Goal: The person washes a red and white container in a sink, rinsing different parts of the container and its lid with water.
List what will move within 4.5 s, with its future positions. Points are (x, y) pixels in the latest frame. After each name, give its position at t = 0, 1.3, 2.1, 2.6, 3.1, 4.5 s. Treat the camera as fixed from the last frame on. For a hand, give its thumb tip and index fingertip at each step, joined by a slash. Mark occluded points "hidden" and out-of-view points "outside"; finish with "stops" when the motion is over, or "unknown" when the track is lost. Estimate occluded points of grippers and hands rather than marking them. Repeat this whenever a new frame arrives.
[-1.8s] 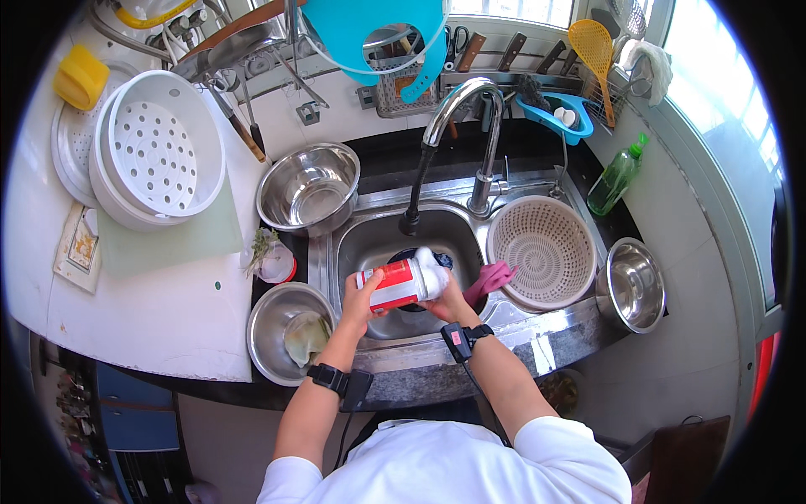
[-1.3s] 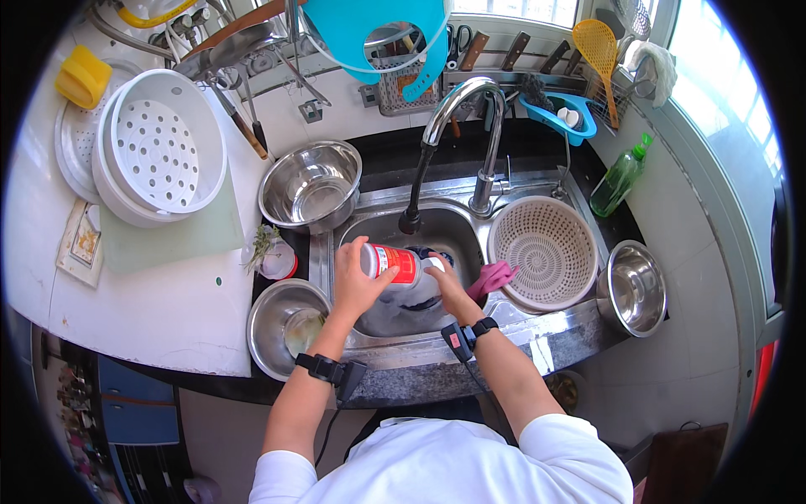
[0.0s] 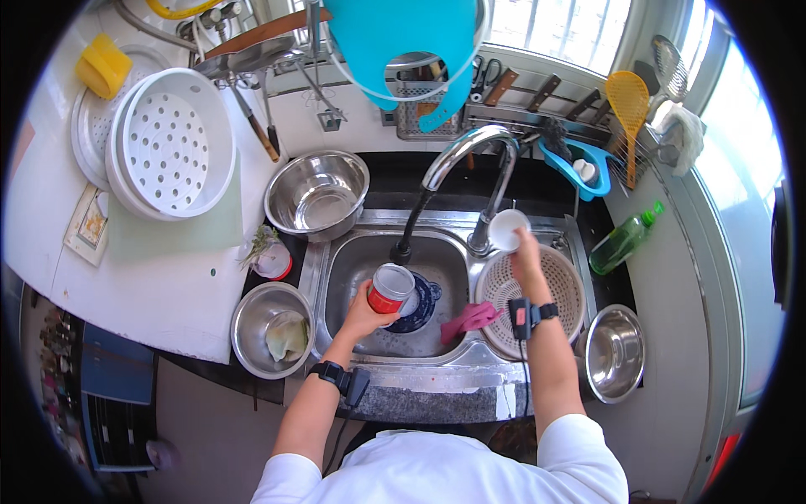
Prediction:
clear jar with red label: (389, 290) (376, 288) (358, 305) (359, 305) (356, 305) (385, 276)
white jar lid with red top: (508, 231) (460, 269) (395, 281) (397, 275) (392, 262) (473, 301)
left hand: (398, 316)/(372, 281) (389, 314)/(353, 282) (373, 328)/(335, 304) (372, 328)/(336, 303) (372, 329)/(333, 303) (402, 296)/(386, 275)
right hand: (515, 228)/(511, 227) (464, 274)/(463, 262) (402, 286)/(392, 276) (414, 266)/(396, 268) (395, 257)/(386, 254) (481, 308)/(485, 292)

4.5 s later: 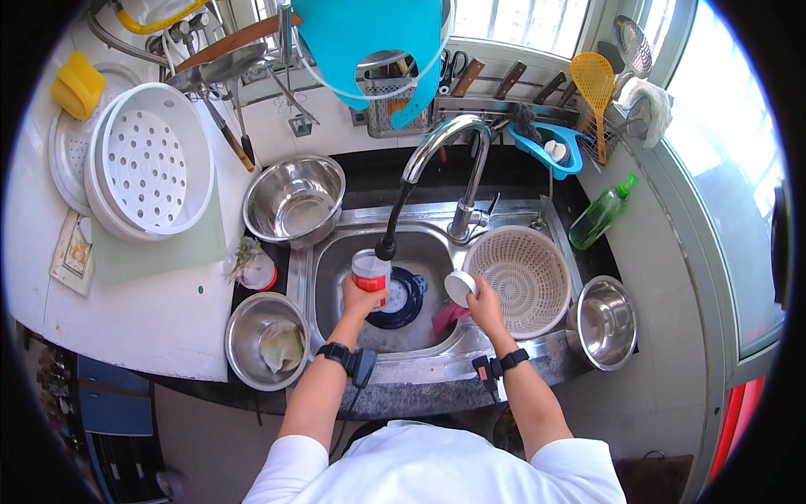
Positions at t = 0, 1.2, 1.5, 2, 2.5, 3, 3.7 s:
clear jar with red label: (370, 275) (375, 280) (377, 282) (369, 273) (368, 283) (377, 294) (342, 273)
white jar lid with red top: (460, 289) (452, 298) (447, 295) (437, 294) (442, 301) (452, 304) (379, 286)
left hand: (389, 293)/(370, 273) (390, 304)/(364, 278) (382, 305)/(357, 274) (372, 294)/(347, 269) (356, 267)/(374, 281) (386, 312)/(362, 281) (341, 297)/(323, 259)
right hand: (469, 295)/(470, 279) (462, 299)/(463, 285) (458, 298)/(458, 285) (448, 297)/(448, 282) (453, 303)/(454, 288) (462, 306)/(462, 292) (390, 281)/(384, 277)

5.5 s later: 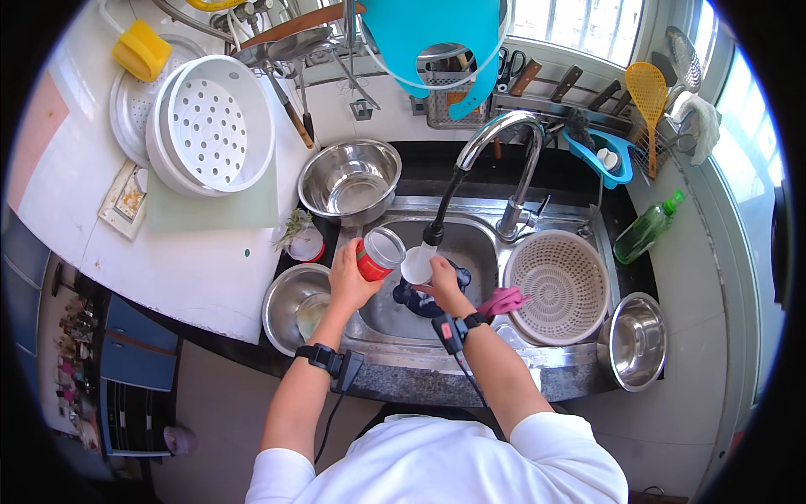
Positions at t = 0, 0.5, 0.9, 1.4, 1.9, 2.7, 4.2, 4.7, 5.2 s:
clear jar with red label: (378, 255) (373, 259) (402, 267) (420, 261) (413, 260) (411, 290) (411, 259) (371, 261) (375, 263)
white jar lid with red top: (418, 266) (430, 261) (452, 258) (502, 284) (502, 287) (494, 288) (474, 290) (429, 268) (425, 261)
left hand: (380, 280)/(359, 239) (375, 283)/(355, 243) (402, 291)/(386, 251) (431, 286)/(409, 250) (428, 287)/(410, 255) (409, 308)/(398, 275) (408, 246)/(411, 256) (384, 264)/(355, 252) (392, 278)/(361, 254)
right hand: (432, 255)/(426, 255) (450, 247)/(428, 248) (455, 261)/(460, 249) (505, 287)/(510, 276) (507, 289)/(509, 279) (498, 289)/(499, 282) (479, 289)/(478, 280) (435, 254)/(424, 253) (442, 250)/(424, 249)

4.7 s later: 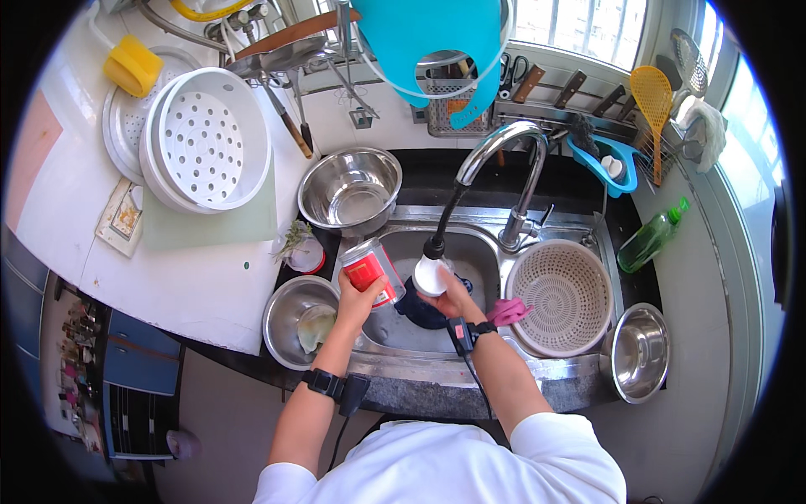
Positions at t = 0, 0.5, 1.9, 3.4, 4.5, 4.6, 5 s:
clear jar with red label: (371, 272) (376, 275) (372, 302) (385, 285) (422, 278) (421, 279) (414, 293)
white jar lid with red top: (431, 277) (426, 271) hidden (425, 268) (496, 295) (495, 297) (523, 354)
left hand: (384, 276)/(355, 263) (393, 289)/(362, 265) (372, 324)/(320, 269) (388, 317)/(361, 264) (427, 298)/(404, 263) (426, 300)/(403, 264) (420, 310)/(401, 282)
right hand: (437, 263)/(426, 262) (444, 260)/(426, 259) (451, 261)/(434, 263) (414, 286)/(430, 258) (486, 308)/(507, 276) (487, 312)/(507, 279) (517, 370)/(528, 332)

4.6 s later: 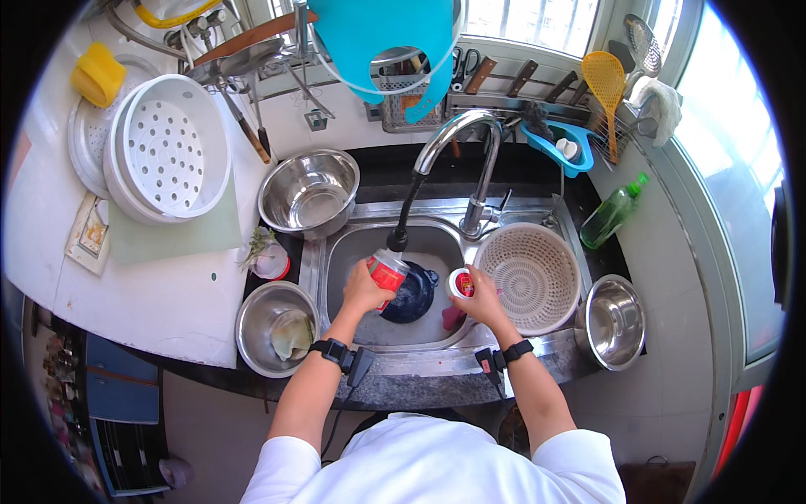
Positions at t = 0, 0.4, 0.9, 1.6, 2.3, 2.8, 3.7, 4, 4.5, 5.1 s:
clear jar with red label: (385, 275) (380, 290) (378, 283) (384, 293) (371, 295) (369, 290) (369, 287) (375, 279) (371, 289) (372, 288)
white jar lid with red top: (461, 283) (496, 335) (505, 331) stops
pink cloth: (452, 315) (452, 315) (452, 315) (452, 315) (432, 292) (363, 277) (399, 263) stops
left hand: (393, 295)/(366, 262) (388, 305)/(366, 280) (386, 297)/(368, 277) (389, 309)/(367, 279) (379, 313)/(354, 280) (377, 306)/(356, 280) (374, 290)/(371, 281) (373, 297)/(368, 260) (382, 289)/(376, 277) (381, 295)/(374, 272)
right hand: (455, 300)/(470, 266) (493, 352)/(498, 315) (388, 257)/(393, 262) (432, 281)/(434, 277) (448, 254)/(455, 252) (396, 268)/(391, 259) (398, 275)/(390, 273) (390, 263)/(382, 266) (391, 264)/(381, 264) (398, 276)/(387, 273)

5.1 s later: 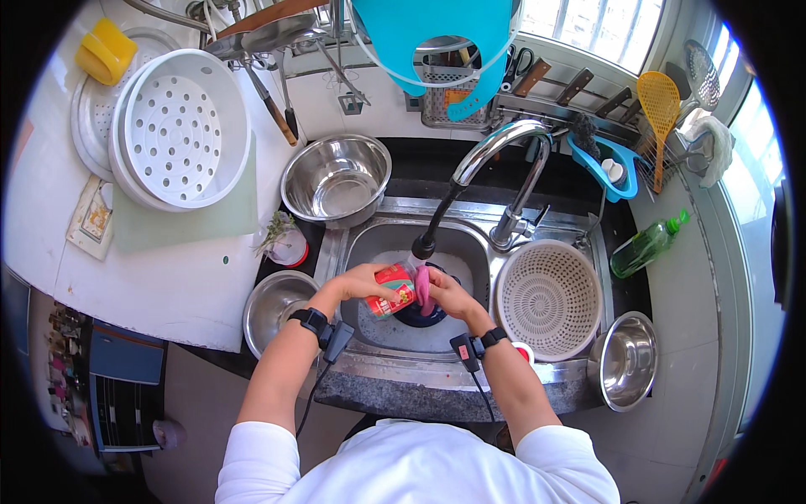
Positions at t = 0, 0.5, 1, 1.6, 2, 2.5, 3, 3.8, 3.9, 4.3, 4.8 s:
clear jar with red label: (392, 289) (401, 283) (406, 279) (404, 279) (394, 284) (396, 278) (406, 278) (401, 281) (394, 288) (405, 288) (410, 281)
pink cloth: (423, 289) (421, 291) (422, 297) (420, 291) (424, 275) (420, 286) (422, 295) (424, 289) (422, 284) (420, 296) (498, 291)
left hand: (400, 299)/(396, 271) (405, 292)/(399, 259) (398, 297)/(406, 256) (399, 294)/(404, 259) (401, 278)/(394, 273) (399, 293)/(398, 260) (402, 292)/(405, 260) (404, 303)/(402, 263) (405, 294)/(400, 266) (393, 299)/(406, 265) (414, 301)/(395, 257)
right hand: (420, 280)/(410, 275) (418, 261)/(407, 257) (412, 259)/(405, 259) (414, 259)/(407, 260) (423, 258)/(411, 254) (414, 260)/(407, 259) (416, 258)/(407, 259) (416, 254)/(408, 258) (415, 256)/(405, 261) (428, 258)/(417, 264) (520, 279)/(514, 279)

